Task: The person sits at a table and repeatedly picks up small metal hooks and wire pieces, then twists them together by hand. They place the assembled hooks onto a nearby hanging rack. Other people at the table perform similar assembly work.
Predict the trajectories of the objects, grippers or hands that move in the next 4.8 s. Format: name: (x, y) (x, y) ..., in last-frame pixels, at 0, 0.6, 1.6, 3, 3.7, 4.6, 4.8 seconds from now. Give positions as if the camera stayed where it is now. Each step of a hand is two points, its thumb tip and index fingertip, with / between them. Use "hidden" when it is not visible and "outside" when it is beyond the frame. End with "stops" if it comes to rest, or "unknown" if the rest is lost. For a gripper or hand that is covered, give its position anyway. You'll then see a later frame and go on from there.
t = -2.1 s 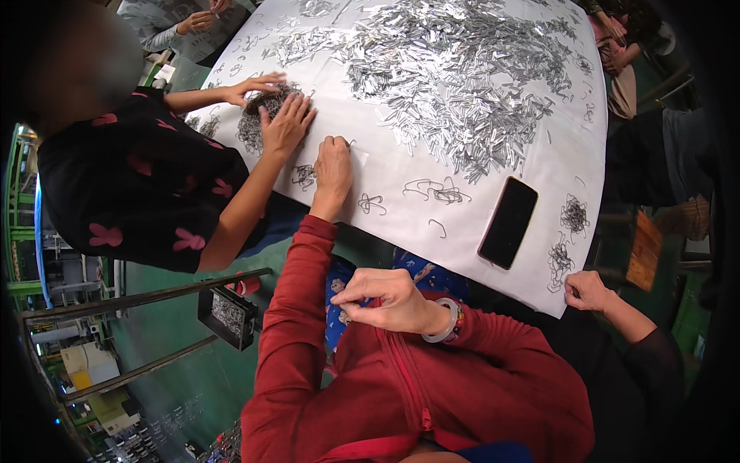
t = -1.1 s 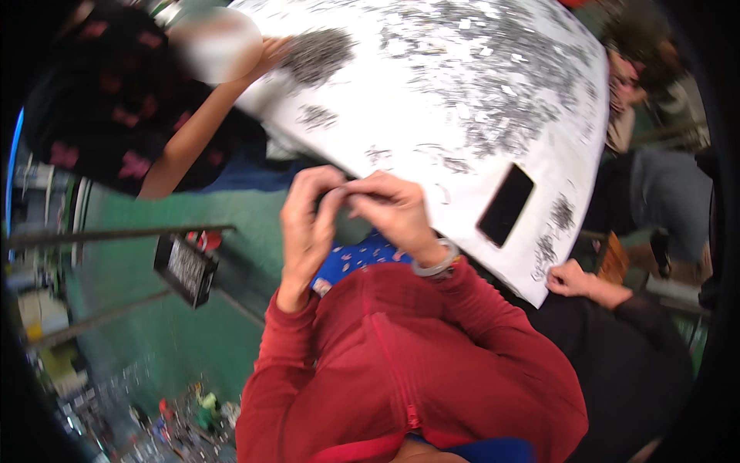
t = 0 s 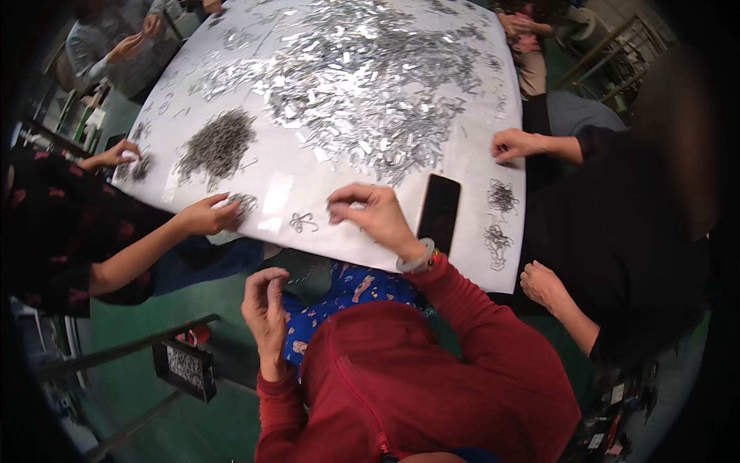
chain of wire hooks and metal clips: (289, 281) (301, 273) (290, 286) (287, 279) (300, 261) (283, 323) (275, 329)
left hand: (276, 278)/(277, 274) (299, 279)/(297, 274) (244, 216)/(243, 212) (276, 282)/(274, 278) (298, 269)/(292, 264) (204, 177)/(204, 187) (206, 175)/(205, 178)
right hand: (337, 209)/(330, 200) (304, 269)/(296, 261) (296, 288)/(287, 282) (390, 160)/(388, 154) (302, 260)/(294, 249) (286, 319)/(276, 313) (285, 327)/(274, 323)

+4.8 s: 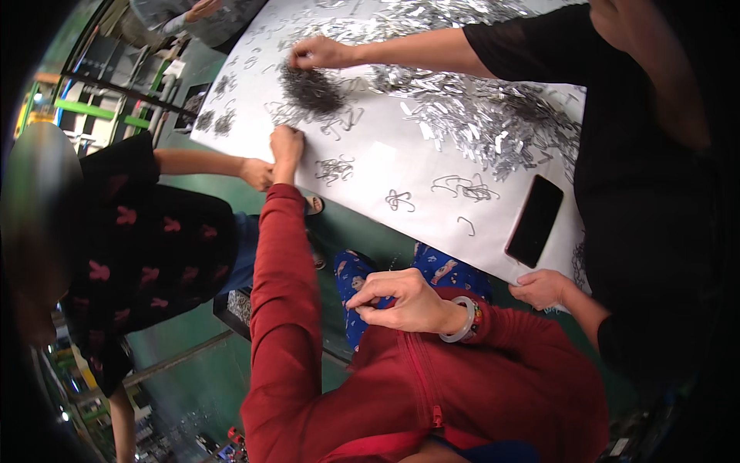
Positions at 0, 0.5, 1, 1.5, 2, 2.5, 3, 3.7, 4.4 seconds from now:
chain of wire hooks and metal clips: (351, 310) (368, 318) (369, 314) (369, 305) (363, 258) (352, 245) (353, 267) (348, 269) (348, 272)
left hand: (297, 132)/(296, 135) (290, 145)/(289, 142) (310, 132)/(312, 128) (312, 129)/(313, 125) (356, 269)/(348, 261) (343, 248)/(342, 242) (347, 263)/(345, 264) (347, 271)/(339, 271) (348, 271)/(341, 271)
right hand: (362, 310)/(352, 304) (376, 317)/(366, 313) (377, 316)/(365, 310) (378, 305)/(367, 301) (376, 252)/(366, 246) (366, 233)/(351, 224) (331, 144)/(328, 143) (313, 147)/(310, 147) (467, 128)/(465, 128)

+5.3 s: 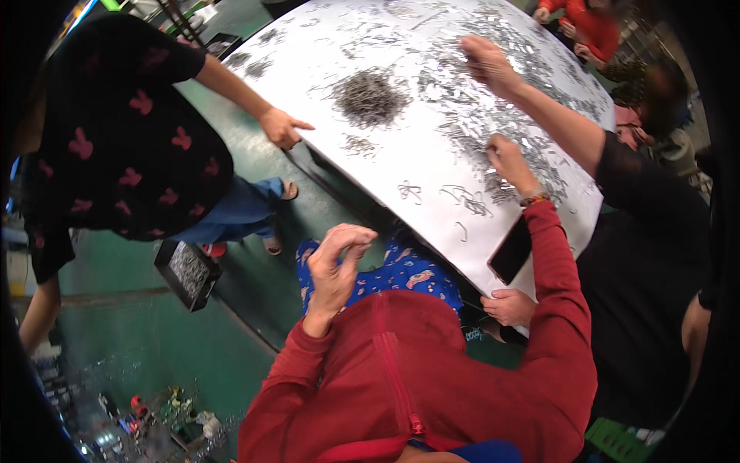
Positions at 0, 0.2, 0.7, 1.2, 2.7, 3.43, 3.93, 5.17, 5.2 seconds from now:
chain of wire hooks and metal clips: (370, 242) (383, 241) (392, 213) (376, 190) (384, 230) (371, 217) (375, 199) hidden hidden
left hand: (366, 243)/(365, 239) (378, 242)/(377, 237) (385, 215)/(385, 212) (380, 180)/(380, 174) (387, 151)/(384, 149) (361, 139)/(355, 139) (377, 163)/(368, 163) unknown
right hand: (491, 151)/(490, 148) (482, 154)/(478, 138) (400, 190)/(394, 169) (395, 153)/(383, 139) (413, 201)/(408, 193) (390, 160)/(383, 148) (385, 154)/(375, 142) (351, 184)/(341, 180) (350, 184)/(340, 179)

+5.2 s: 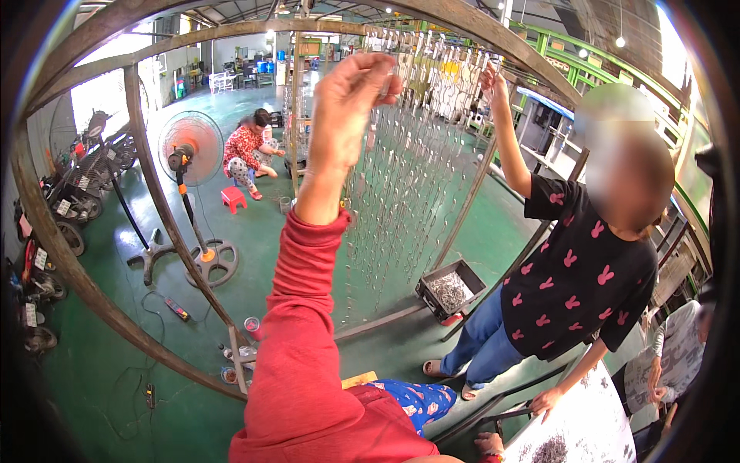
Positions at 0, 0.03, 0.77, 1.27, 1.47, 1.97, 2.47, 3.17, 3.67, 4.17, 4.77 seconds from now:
chain of wire hooks and metal clips: (372, 133) (359, 131) (319, 96) hidden hidden hidden hidden hidden hidden hidden hidden
left hand: (390, 66)/(396, 61) (375, 65)/(380, 61) (315, 18)/(316, 20) (315, 8)/(317, 9) (291, 12)/(288, 9) (399, 369)/(431, 355) (513, 455)/(515, 455) outside (506, 462)/(505, 462) outside outside
right hand: (475, 442)/(479, 435) (476, 441)/(480, 435) (480, 438)/(485, 433) (485, 443)/(489, 437) (485, 442)/(488, 437) (477, 434)/(480, 427) (436, 459)/(447, 453) outside outside outside outside

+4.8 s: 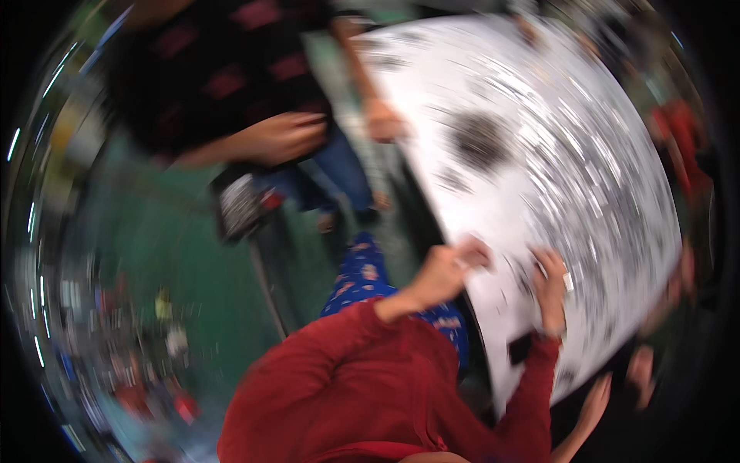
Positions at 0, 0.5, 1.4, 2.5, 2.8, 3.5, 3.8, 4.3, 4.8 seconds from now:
chain of wire hooks and metal clips: (465, 262) (476, 263) (495, 265) (448, 293) (443, 296) (454, 279) (453, 279) (444, 270) (446, 262)
left hand: (478, 263)/(485, 261) (489, 246)/(487, 241) (471, 272)/(473, 264) (498, 134)/(495, 131) (492, 142)/(492, 137) (450, 283)/(453, 276) (449, 276)/(453, 271) (437, 262)/(441, 261) (441, 262)/(444, 260)
right hand: (533, 270)/(530, 255) (539, 221)/(535, 211) (502, 259)/(504, 246) (449, 297)/(452, 283) (444, 299)/(446, 285) (453, 285)/(457, 270) (455, 285)/(457, 272) (521, 223)/(525, 218) (485, 244)/(486, 229)

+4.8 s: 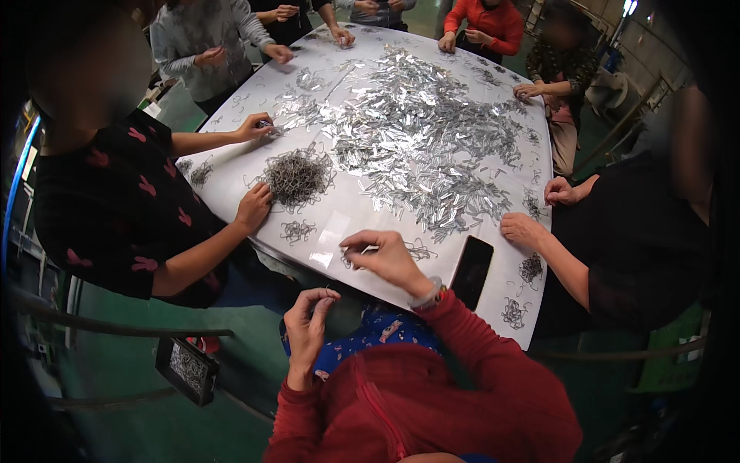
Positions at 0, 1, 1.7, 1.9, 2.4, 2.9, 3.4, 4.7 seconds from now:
chain of wire hooks and metal clips: (332, 294) (335, 291) (328, 279) (327, 285) (321, 291) (315, 298) (310, 299) (329, 278)
left hand: (328, 298)/(329, 294) (271, 224)/(272, 220) (325, 282)/(321, 279) (323, 280)/(322, 275) (313, 290)/(312, 288) (301, 295)/(301, 295) (303, 296)/(305, 293) (326, 286)/(323, 282)
right hand: (353, 256)/(345, 244) (338, 293)/(332, 283) (336, 285)/(331, 274) (335, 287)/(328, 276) (386, 192)/(379, 185) (382, 207)/(382, 208) (358, 213)/(354, 212) (332, 275)/(324, 265)

